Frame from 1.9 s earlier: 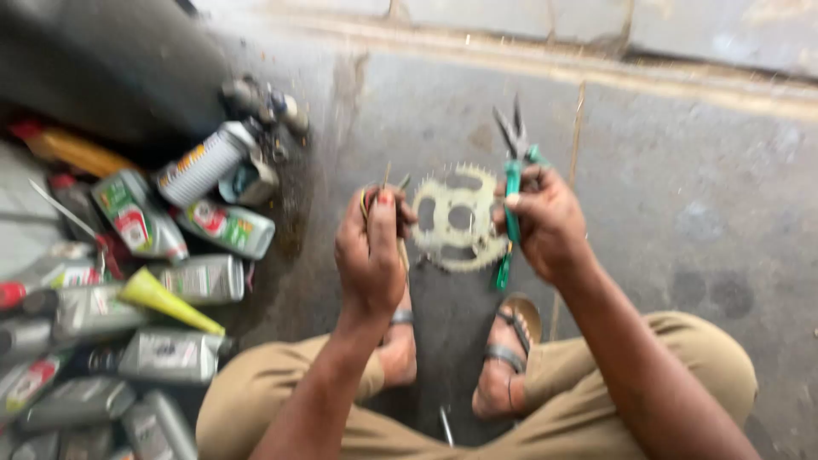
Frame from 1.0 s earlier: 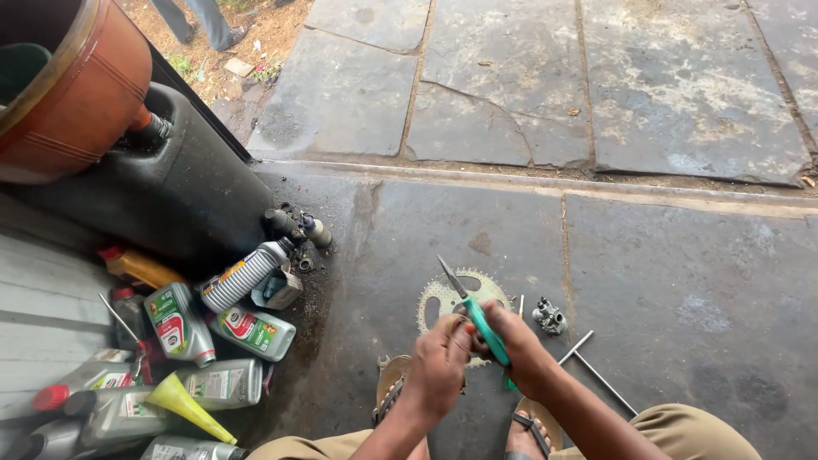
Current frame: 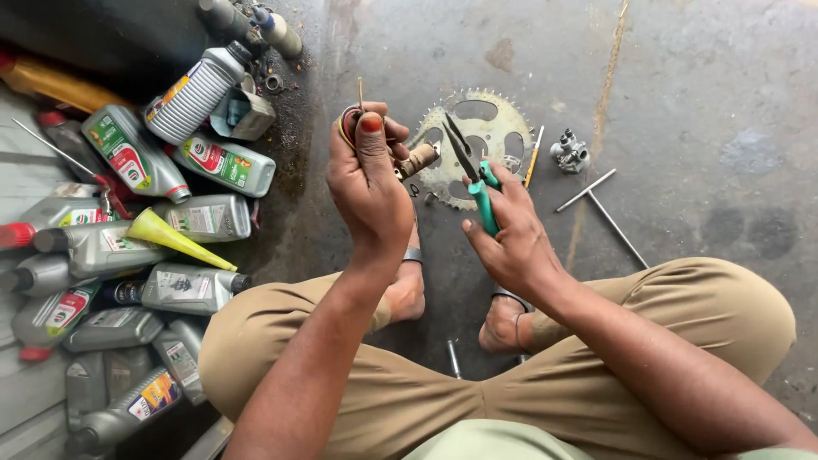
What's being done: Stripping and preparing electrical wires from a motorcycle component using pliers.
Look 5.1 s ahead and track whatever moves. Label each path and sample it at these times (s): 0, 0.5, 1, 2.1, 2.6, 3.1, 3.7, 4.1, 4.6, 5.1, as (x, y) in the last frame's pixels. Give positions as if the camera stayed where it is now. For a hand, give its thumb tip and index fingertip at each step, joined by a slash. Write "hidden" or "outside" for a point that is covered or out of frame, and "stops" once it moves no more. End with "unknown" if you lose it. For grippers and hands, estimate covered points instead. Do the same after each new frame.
green-handled needle-nose pliers: (477, 181) (463, 193) (454, 208) (508, 162) (508, 167) (510, 169) (505, 176) (503, 179) (506, 178) (499, 161)
motorcycle coil with colored wires: (396, 151) (402, 153) (405, 165) (437, 139) (444, 145) (449, 146) (450, 157) (452, 159) (455, 160) (457, 143)
left hand: (368, 120)/(385, 112) (391, 140)/(397, 126) (438, 170)/(424, 146) (456, 133)/(445, 116) (466, 144)/(452, 139) (478, 148)/(460, 135) (481, 159)/(465, 144) (480, 166)/(468, 151) (481, 167)/(469, 152) (476, 148)/(463, 134)
right hand: (469, 226)/(467, 179) (464, 259)/(440, 204) (459, 272)/(442, 219) (511, 224)/(488, 197) (512, 219)/(487, 199) (511, 221)/(492, 214) (513, 224)/(486, 209) (521, 237)/(499, 227) (517, 228)/(500, 223) (518, 212)/(498, 206)

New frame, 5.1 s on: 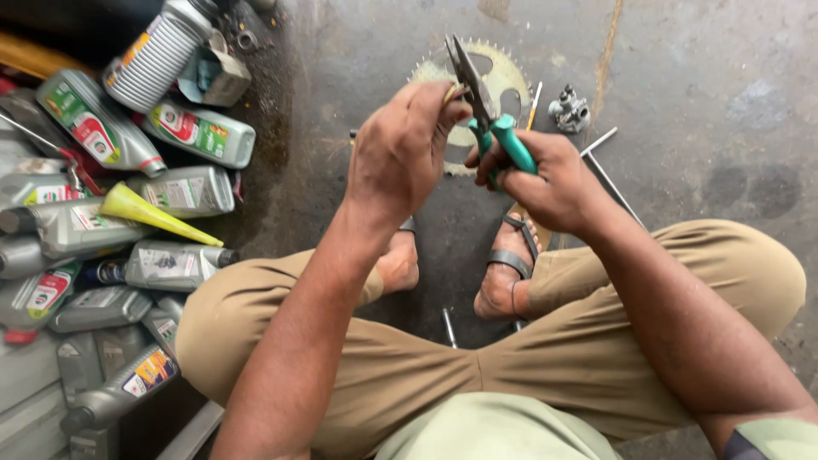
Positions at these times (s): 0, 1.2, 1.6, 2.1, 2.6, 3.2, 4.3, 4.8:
left hand: (463, 108)/(447, 92) (463, 105)/(452, 80) (465, 105)/(455, 81) (463, 106)/(452, 76) (464, 105)/(453, 76) (463, 105)/(455, 75) (453, 107)/(457, 62) (453, 108)/(456, 74)
right hand: (511, 179)/(490, 173) (512, 174)/(484, 164) (513, 172)/(490, 167) (512, 165)/(494, 163) (513, 160)/(496, 160) (508, 181)/(486, 174) (507, 171)/(490, 158) (494, 186)/(480, 176)

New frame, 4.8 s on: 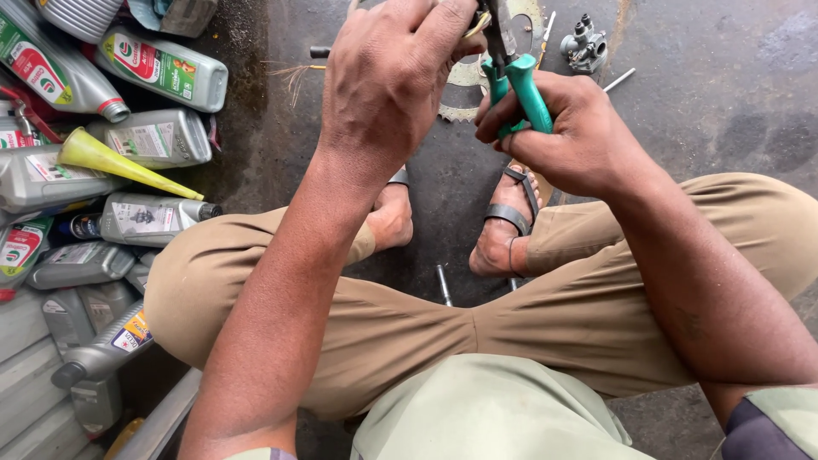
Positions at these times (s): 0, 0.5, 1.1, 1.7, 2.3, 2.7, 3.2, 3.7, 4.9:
green-handled needle-nose pliers: (506, 61) (499, 78) (498, 91) (500, 128) (508, 141) (580, 77) (591, 44) (640, 12) (513, 76)
motorcycle coil with colored wires: (460, 32) (439, 69) (425, 101) (414, 147) (418, 166) (402, 158) (459, 132) (453, 79) (439, 47)
left hand: (465, 40)/outside (474, 30)/(452, 57) (458, 37)/(449, 87) (452, 73)/(449, 134) (464, 85)/(431, 162) (436, 78)/(440, 141) (473, 148)/(489, 121) (483, 83)/(502, 54) (442, 52)/(463, 18)
right hand: (507, 141)/(492, 129) (509, 149)/(477, 149) (510, 166)/(478, 169) (510, 231)/(496, 230) (544, 232)/(525, 250) (561, 184)/(537, 189) (524, 130)/(519, 120) (565, 75)/(542, 66) (518, 145)/(500, 132)

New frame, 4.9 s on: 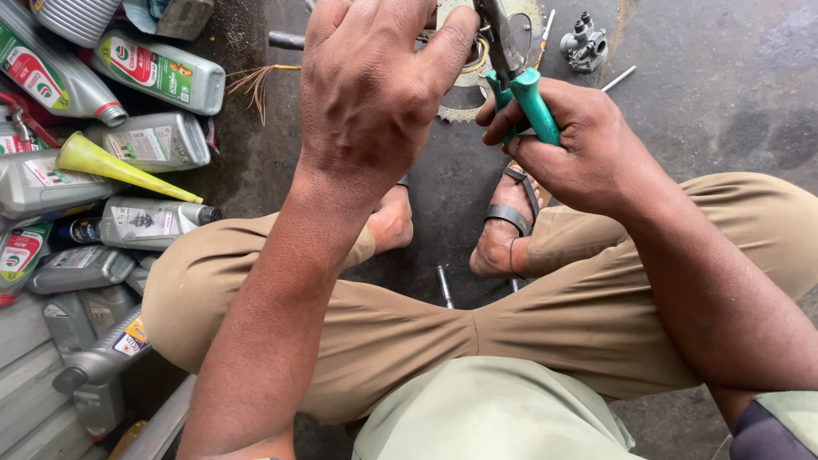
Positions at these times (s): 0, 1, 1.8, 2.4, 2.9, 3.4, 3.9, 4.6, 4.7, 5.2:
green-handled needle-nose pliers: (511, 73) (514, 72) (518, 72) (515, 71) (518, 69) (519, 70) (516, 84) (501, 102) (504, 102) (504, 118)
motorcycle coil with colored wires: (432, 45) (431, 44) (430, 46) (430, 45) (430, 45) (444, 53) (449, 65) (433, 116) (436, 113) (429, 150)
left hand: (436, 50)/(457, 15) (435, 51)/(456, 17) (427, 45)/(464, 1) (431, 46)/(465, 6) (429, 46)/(464, 7) (437, 51)/(471, 16) (477, 65)/(469, 65) (465, 60)/(436, 110) (475, 62)/(441, 106) (463, 74)/(437, 137)
right hand: (517, 144)/(498, 131) (526, 132)/(503, 128) (527, 135)/(506, 128) (519, 139)/(487, 111) (527, 133)/(506, 132) (534, 133)/(506, 135) (527, 139)/(505, 149) (514, 169)/(492, 177) (514, 171)/(492, 179) (523, 193)/(502, 206)

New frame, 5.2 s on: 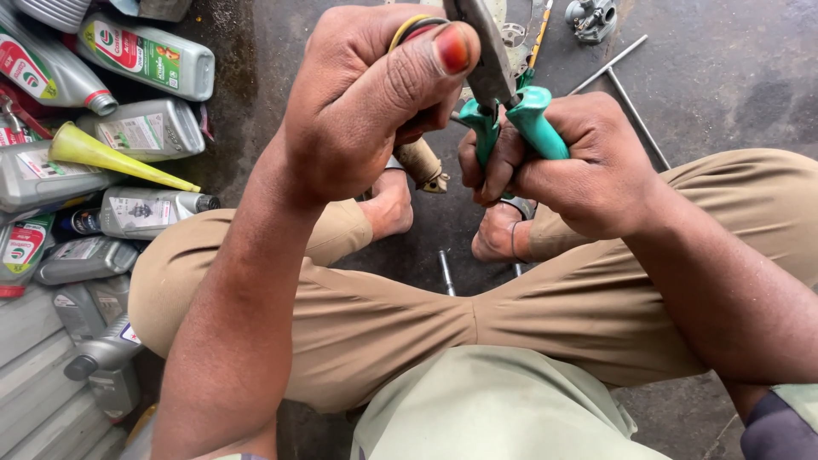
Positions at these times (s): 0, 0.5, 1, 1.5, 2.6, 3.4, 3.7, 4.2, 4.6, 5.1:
green-handled needle-nose pliers: (500, 96) (498, 83) (501, 82) (507, 95) (502, 136) (504, 147) (512, 114) (530, 95) (514, 91) (582, 20)
motorcycle coil with colored wires: (412, 134) (395, 125) (400, 114) (410, 125) (418, 138) (425, 163) (414, 120) (428, 128) (434, 196) (433, 156)
left hand: (442, 48)/(422, 119) (436, 39)/(437, 80) (443, 33)/(433, 60) (428, 59)/(449, 87) (455, 119)/(452, 134) (453, 123)/(446, 153) (454, 121)/(454, 106) (450, 189)/(436, 164) (428, 274)/(534, 155) (460, 176)/(494, 136)
right hand: (522, 177)/(499, 191) (517, 160)/(495, 168) (528, 168)/(502, 181) (522, 170)/(511, 191) (546, 216)/(513, 233) (547, 247)/(551, 257) (545, 185)/(526, 202) (547, 159)/(530, 163) (544, 157)/(525, 158) (575, 118)/(551, 118)

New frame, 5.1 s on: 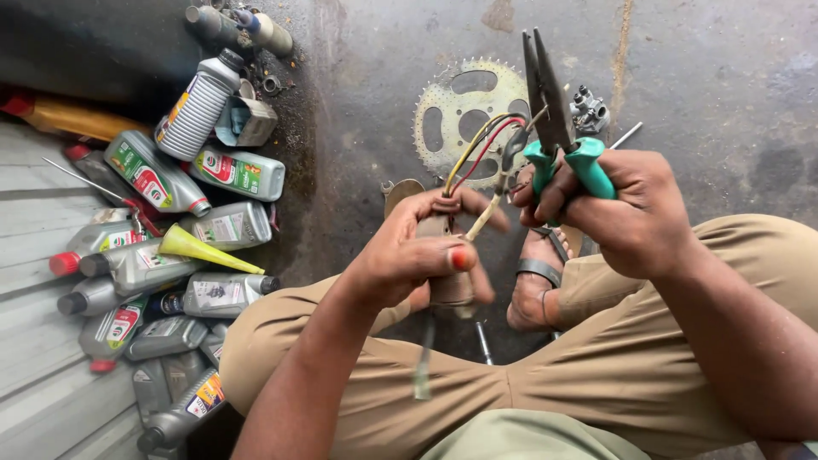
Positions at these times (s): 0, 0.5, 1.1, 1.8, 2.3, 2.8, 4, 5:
green-handled needle-nose pliers: (559, 141) (504, 172) (498, 188) (498, 217) (492, 231) (479, 228) (486, 238) (594, 145)
motorcycle coil with colored wires: (450, 249) (459, 211) (456, 187) (423, 203) (426, 215) (407, 194) (407, 199) (494, 231)
left hand: (469, 266)/(499, 229) (506, 240)/(448, 105) (484, 207)/(446, 166) (467, 244)/(449, 221) (469, 263)/(442, 241) (452, 222)/(444, 220) (422, 228)/(443, 232) (491, 250)/(491, 236)
right hand: (567, 210)/(546, 212) (514, 218)/(511, 218) (524, 224)/(504, 217) (519, 263)/(506, 263) (507, 268)/(491, 264) (507, 285)/(481, 285) (530, 314)/(512, 320) (529, 184)/(541, 188)

